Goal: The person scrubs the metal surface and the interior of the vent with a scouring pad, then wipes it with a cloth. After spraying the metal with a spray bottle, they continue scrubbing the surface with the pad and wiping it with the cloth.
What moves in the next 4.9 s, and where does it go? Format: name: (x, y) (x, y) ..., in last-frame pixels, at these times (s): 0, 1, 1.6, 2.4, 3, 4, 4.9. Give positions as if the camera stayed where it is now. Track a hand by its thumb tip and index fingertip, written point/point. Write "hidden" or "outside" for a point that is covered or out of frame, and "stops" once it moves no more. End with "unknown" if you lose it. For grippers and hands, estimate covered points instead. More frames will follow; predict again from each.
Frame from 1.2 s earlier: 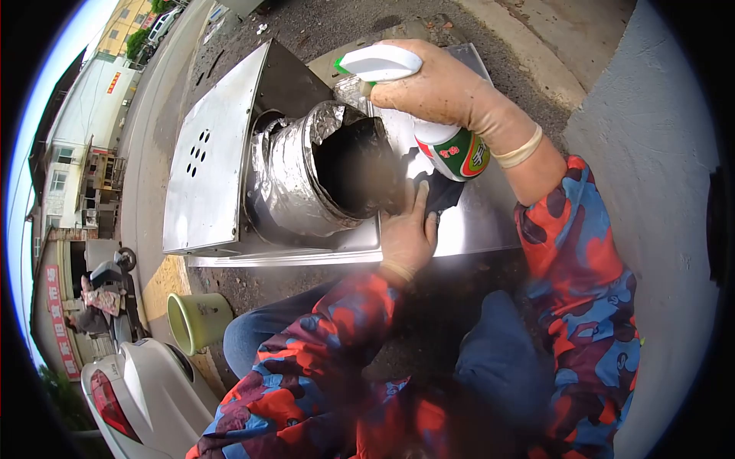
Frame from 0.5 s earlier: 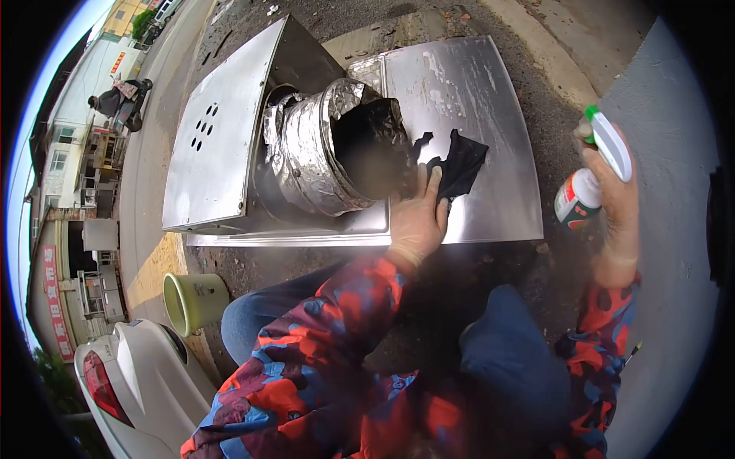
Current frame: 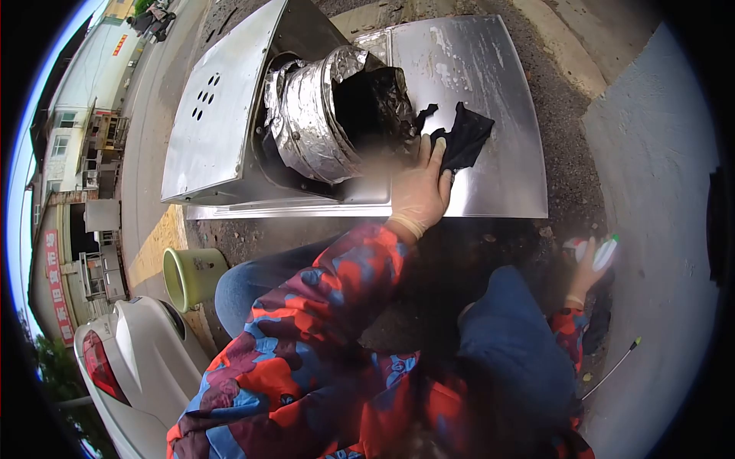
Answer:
black cloth: (459, 138) (448, 76) (452, 44) (448, 44) (449, 47) (450, 153) (433, 166)
steel wool scouring pad: hidden (546, 255) (546, 255) (546, 255) (546, 255) (543, 269) (461, 72)
left hand: (446, 174)/(439, 139) (446, 78)/(422, 63) (463, 59)/(444, 43) (450, 61)/(433, 46) (452, 66)/(439, 48) (443, 145)/(440, 130) (403, 221)/(424, 191)
right hand: (592, 239)/(610, 239) (546, 303)/(561, 299) (542, 307)/(562, 301) (539, 309)/(558, 302) (537, 308)/(556, 300) (538, 284)/(560, 260) (475, 84)/(471, 82)

